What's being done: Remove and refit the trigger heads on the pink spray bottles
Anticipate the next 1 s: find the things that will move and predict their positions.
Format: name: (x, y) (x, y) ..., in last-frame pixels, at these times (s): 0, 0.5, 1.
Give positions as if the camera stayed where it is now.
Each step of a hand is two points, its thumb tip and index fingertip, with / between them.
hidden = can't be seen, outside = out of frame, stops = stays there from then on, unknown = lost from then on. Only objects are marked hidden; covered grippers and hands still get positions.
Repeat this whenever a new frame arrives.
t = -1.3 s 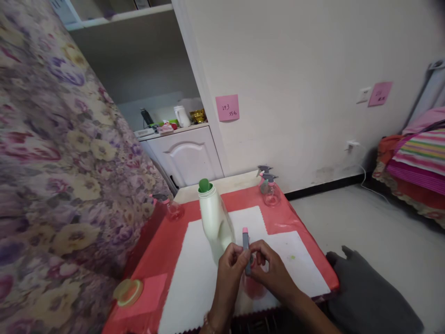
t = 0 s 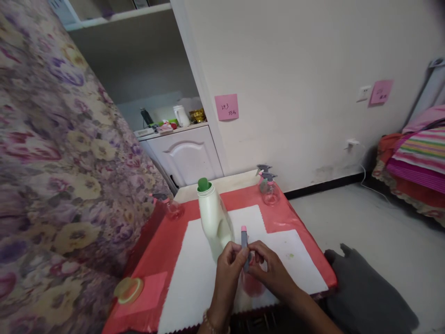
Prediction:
left hand: (248, 248)/(245, 258) (245, 249)/(244, 257) (244, 272)/(244, 256)
right hand: (247, 265)/(245, 257) (250, 276)/(247, 252) (257, 294)/(254, 256)

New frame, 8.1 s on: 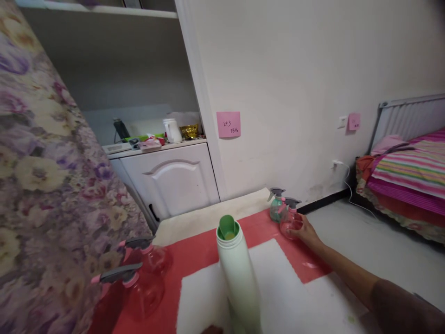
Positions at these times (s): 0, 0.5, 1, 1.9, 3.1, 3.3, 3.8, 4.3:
pink spray bottle body: (291, 225) (317, 249) outside outside outside outside outside outside
grey and pink trigger head: (291, 202) (320, 215) (298, 307) (301, 325) (313, 332) (314, 333) (306, 328) (298, 324)
right hand: (289, 228)/(294, 214) (319, 258)/(316, 232) outside/(312, 322) outside outside/(313, 331) outside/(313, 333) outside/(310, 333) outside

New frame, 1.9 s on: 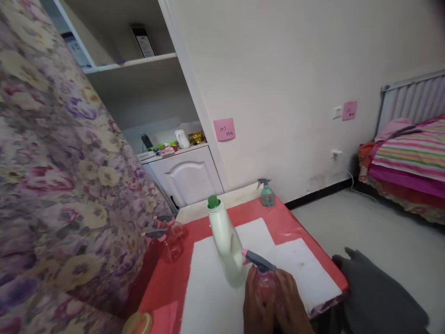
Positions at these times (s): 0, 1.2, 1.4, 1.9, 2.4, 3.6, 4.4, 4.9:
left hand: (268, 292)/(254, 268) (262, 268)/(261, 259) (262, 265)/(261, 261) (264, 267)/(258, 262) stops
right hand: (275, 299)/(273, 272) (266, 297)/(265, 264) (266, 298)/(265, 265) stops

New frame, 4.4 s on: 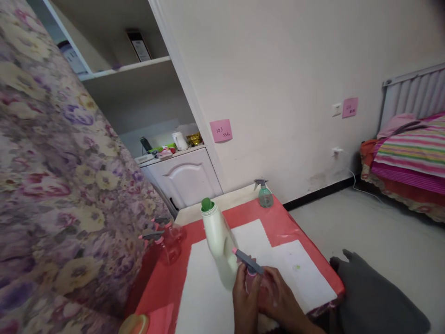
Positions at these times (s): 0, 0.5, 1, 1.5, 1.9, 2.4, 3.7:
grey and pink trigger head: (249, 263) (248, 261) (246, 260) (247, 262) (249, 263) (250, 263) (237, 256)
left hand: (258, 273)/(252, 262) (256, 271)/(251, 262) (253, 268)/(249, 259) (257, 270)/(251, 262) (258, 270)/(252, 266) (259, 271)/(254, 268) (249, 266)/(243, 256)

